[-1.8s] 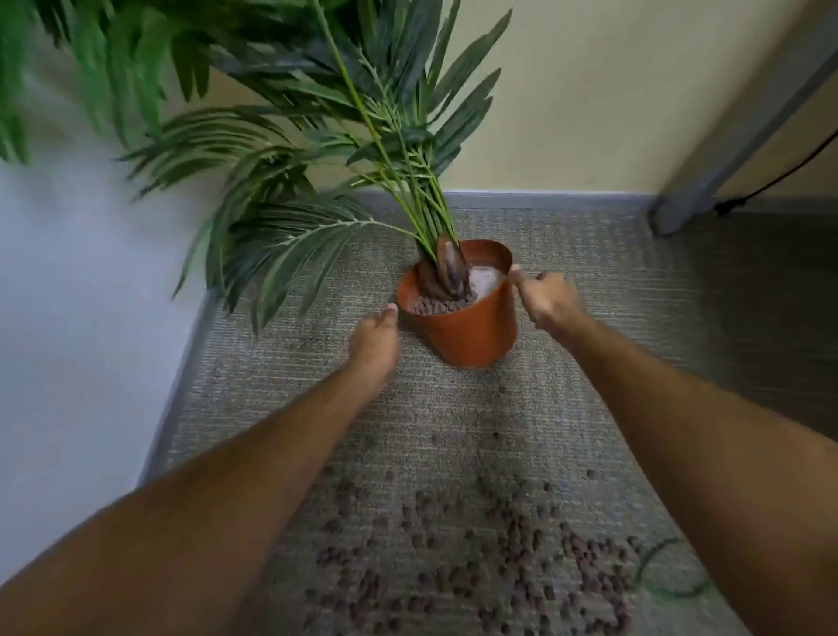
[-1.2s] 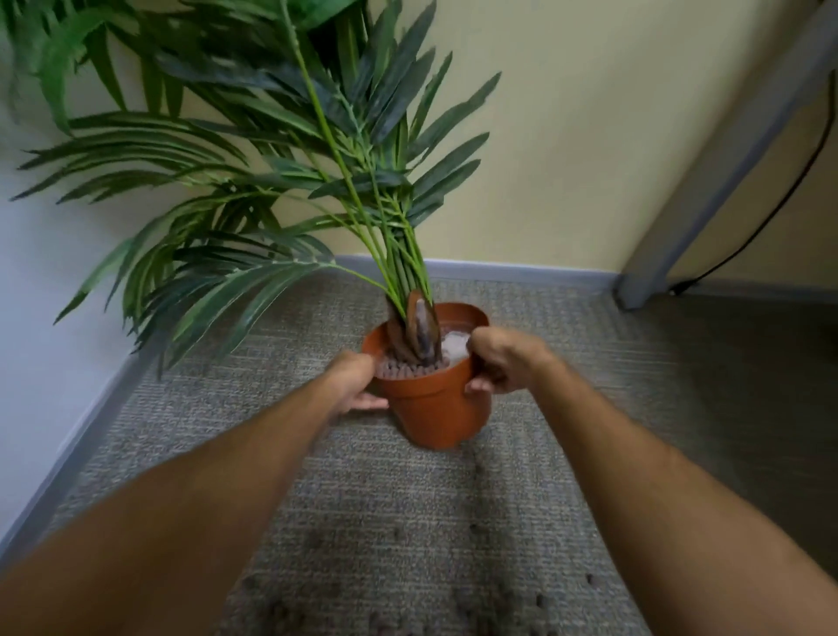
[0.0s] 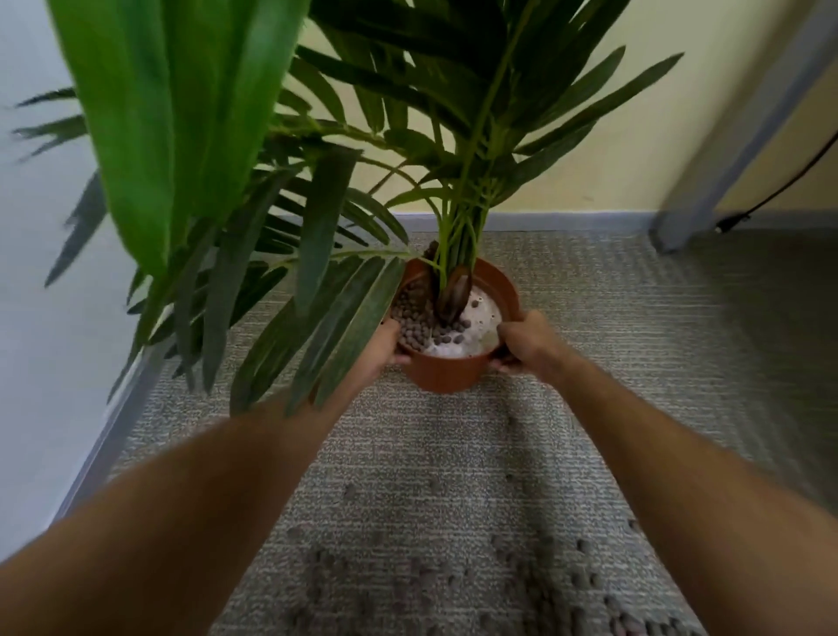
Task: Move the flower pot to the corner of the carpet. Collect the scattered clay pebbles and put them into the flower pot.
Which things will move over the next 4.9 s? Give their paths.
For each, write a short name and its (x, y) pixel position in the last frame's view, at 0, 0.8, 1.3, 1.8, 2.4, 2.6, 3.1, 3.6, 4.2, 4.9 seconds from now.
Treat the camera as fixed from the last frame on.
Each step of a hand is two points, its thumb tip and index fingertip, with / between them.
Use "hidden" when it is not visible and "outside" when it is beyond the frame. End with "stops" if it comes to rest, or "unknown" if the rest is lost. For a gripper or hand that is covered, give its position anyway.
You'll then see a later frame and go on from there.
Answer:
loose green leaf: hidden hidden outside (609, 588) (550, 567) (538, 571) (526, 562) stops
handful of brown clay pebbles: hidden hidden hidden outside outside outside outside outside outside (471, 620)
left hand: (401, 319)/(407, 320) (386, 629)/(373, 567) outside outside/(468, 630) outside/(413, 566) outside/(457, 578) outside/(478, 581) outside/(479, 631) outside/(473, 622) (433, 620)/(451, 597)
right hand: (505, 334)/(491, 333) (609, 606)/(610, 532) outside outside/(566, 621) outside/(561, 593) outside/(516, 612) outside/(496, 586) outside/(471, 632) outside/(471, 625) (514, 596)/(490, 596)

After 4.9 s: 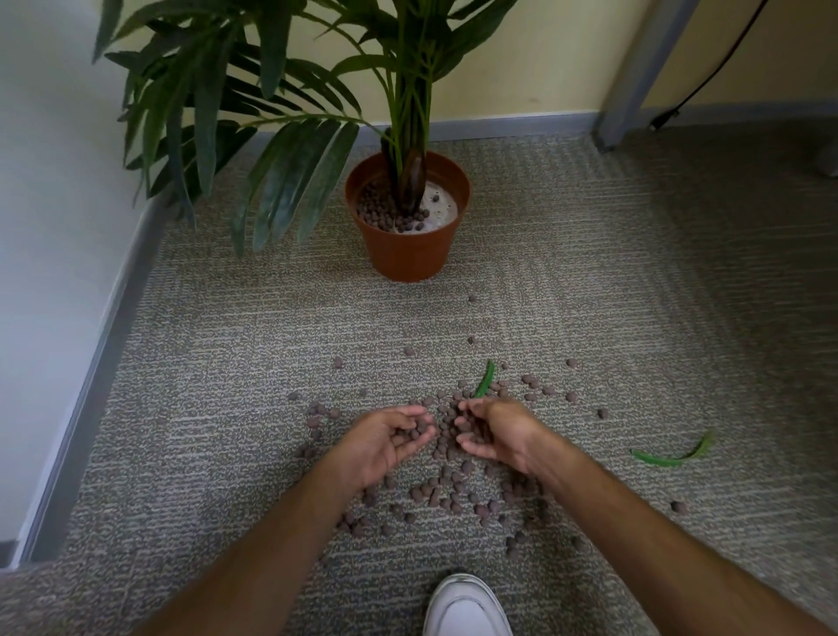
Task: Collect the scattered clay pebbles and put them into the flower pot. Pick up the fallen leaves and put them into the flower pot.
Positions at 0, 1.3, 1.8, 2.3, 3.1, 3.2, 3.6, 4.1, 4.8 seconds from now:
loose green leaf: (486, 380) (486, 380) (486, 380) (499, 375) (457, 363) (450, 357) (415, 267) (388, 221) (381, 222)
loose curved green leaf: (674, 459) (674, 459) (674, 459) (674, 481) (638, 476) (633, 465) (498, 294) (424, 217) (427, 206)
handful of brown clay pebbles: (443, 429) (416, 215) hidden hidden hidden hidden hidden hidden hidden
left hand: (412, 430)/(426, 416) (363, 164)/(399, 202) (438, 313)/(439, 307) (474, 402)/(497, 375) (443, 391)/(452, 370) (434, 385)/(444, 364) (405, 301)/(408, 274) (391, 227)/(388, 190) (399, 496)/(370, 445)
right hand: (474, 409)/(456, 412) (459, 172)/(434, 181) (615, 359)/(611, 359) (675, 470)/(685, 448) (651, 494)/(641, 481) (641, 475)/(633, 464) (507, 288)/(505, 290) (440, 199)/(432, 174) (549, 485)/(570, 445)

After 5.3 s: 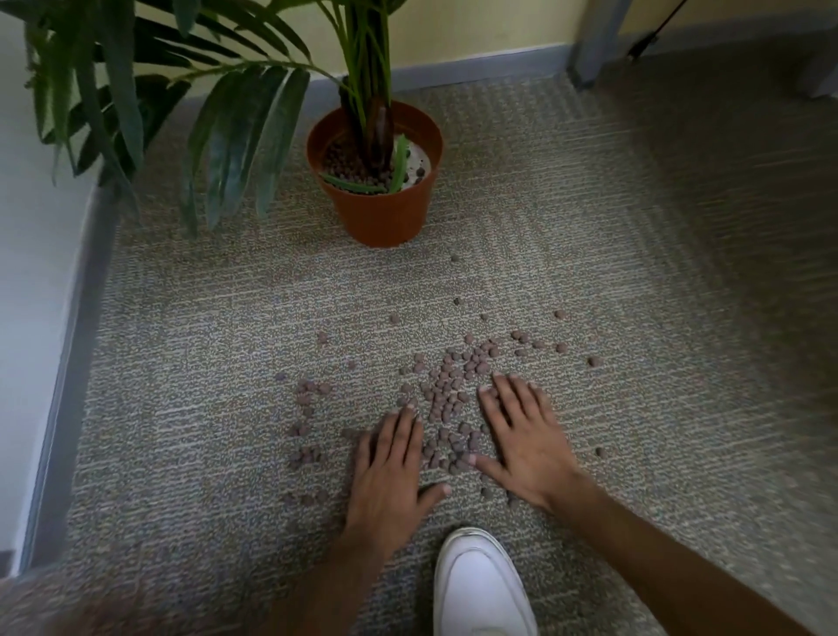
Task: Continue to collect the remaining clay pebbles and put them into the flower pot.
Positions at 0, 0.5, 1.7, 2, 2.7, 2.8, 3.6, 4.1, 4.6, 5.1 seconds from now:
handful of brown clay pebbles: (449, 426) (455, 419) (442, 397) (433, 386) (407, 244) (394, 200) hidden hidden hidden hidden
left hand: (451, 477)/(414, 426) (433, 459)/(381, 376) (428, 403)/(435, 387) (428, 399)/(435, 378) (367, 206)/(392, 219) (344, 166)/(377, 189) (302, 199)/(344, 216) (382, 529)/(341, 481) (404, 502)/(366, 457) (379, 499)/(333, 448)
right hand: (467, 451)/(488, 390) (497, 460)/(516, 373) (450, 407)/(438, 390) (436, 390)/(426, 372) (427, 213)/(416, 218) (429, 172)/(416, 173) (461, 152)/(431, 164) (491, 479)/(502, 419) (441, 471)/(451, 411) (490, 468)/(507, 395)

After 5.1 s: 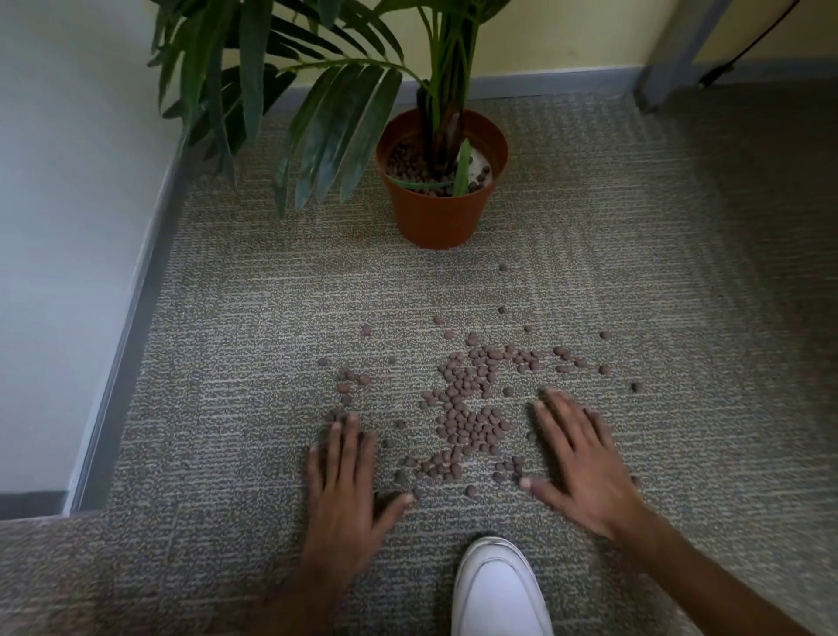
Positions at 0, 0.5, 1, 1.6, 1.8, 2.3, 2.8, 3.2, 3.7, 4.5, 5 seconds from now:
handful of brown clay pebbles: (465, 426) (451, 422) (451, 419) (443, 413) (444, 414) (446, 407) (452, 408) (459, 343) (458, 170) hidden hidden
left hand: (407, 494)/(366, 438) (424, 507)/(383, 457) (428, 461)/(412, 380) (426, 426)/(443, 413) (425, 426)/(445, 409) (447, 429)/(445, 394) (451, 433)/(460, 397) (424, 357)/(441, 335) (434, 151)/(439, 151) (368, 369)/(322, 352) (405, 431)/(335, 396)
right hand: (521, 478)/(543, 408) (454, 441)/(473, 385) (475, 454)/(478, 374) (453, 416)/(441, 393) (452, 416)/(443, 399) (459, 411)/(450, 391) (458, 391)/(452, 384) (489, 306)/(478, 301) (494, 142)/(484, 143) (621, 381)/(637, 369) (563, 426)/(600, 390)

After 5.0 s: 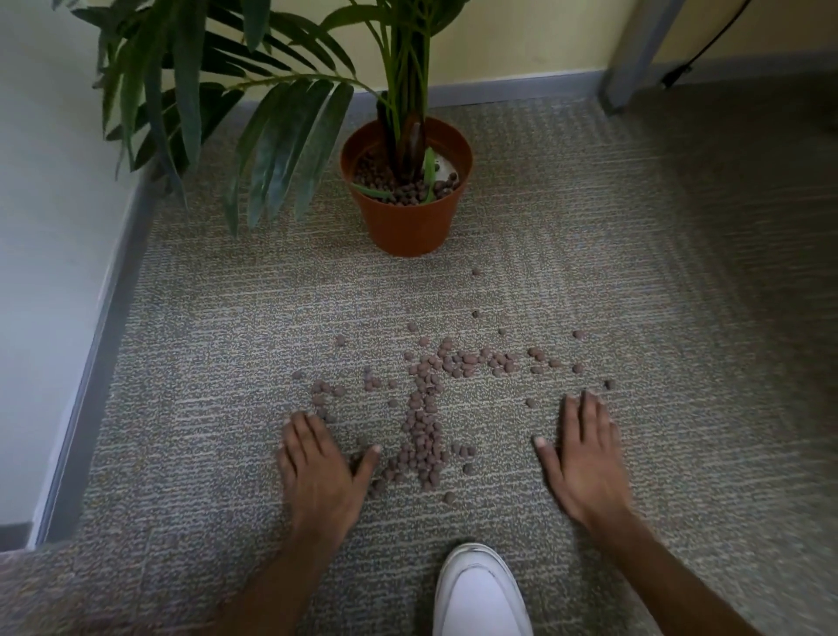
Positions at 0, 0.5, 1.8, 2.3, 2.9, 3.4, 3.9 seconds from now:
handful of brown clay pebbles: (422, 439) (421, 431) (425, 435) (427, 426) (430, 423) (418, 386) (374, 252)
left hand: (380, 442)/(309, 410) (429, 488)/(375, 396) (422, 458)/(412, 394) (421, 443)/(427, 424) (415, 418)/(425, 407) (376, 364)/(393, 365) (369, 228)/(382, 226)
right hand: (538, 428)/(573, 390) (461, 416)/(474, 369) (435, 466)/(429, 400) (432, 448)/(422, 410) (450, 399)/(427, 404) (454, 343)/(433, 354) (455, 143)/(434, 141)

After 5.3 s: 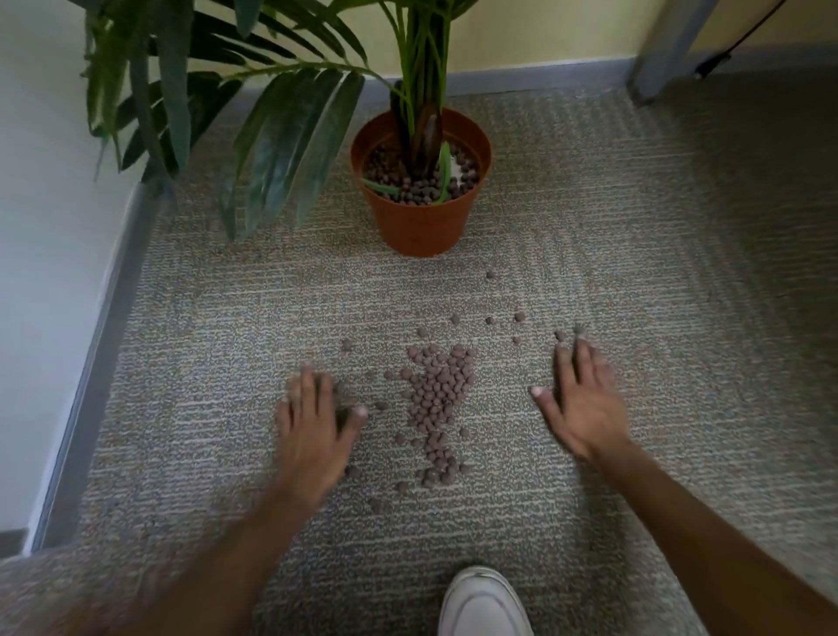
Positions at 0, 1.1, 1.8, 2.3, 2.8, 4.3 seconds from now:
handful of brown clay pebbles: (437, 391) (426, 407) (429, 406) (427, 409) (436, 404) hidden
left hand: (361, 404)/(322, 368) (421, 451)/(387, 364) (427, 426)/(428, 397) (425, 436)/(427, 399) (420, 416)/(425, 387) (343, 311)/(327, 312)
right hand: (540, 378)/(570, 341) (458, 425)/(449, 349) (439, 431)/(427, 396) (445, 414)/(426, 389) (475, 366)/(439, 380) (491, 324)/(513, 292)

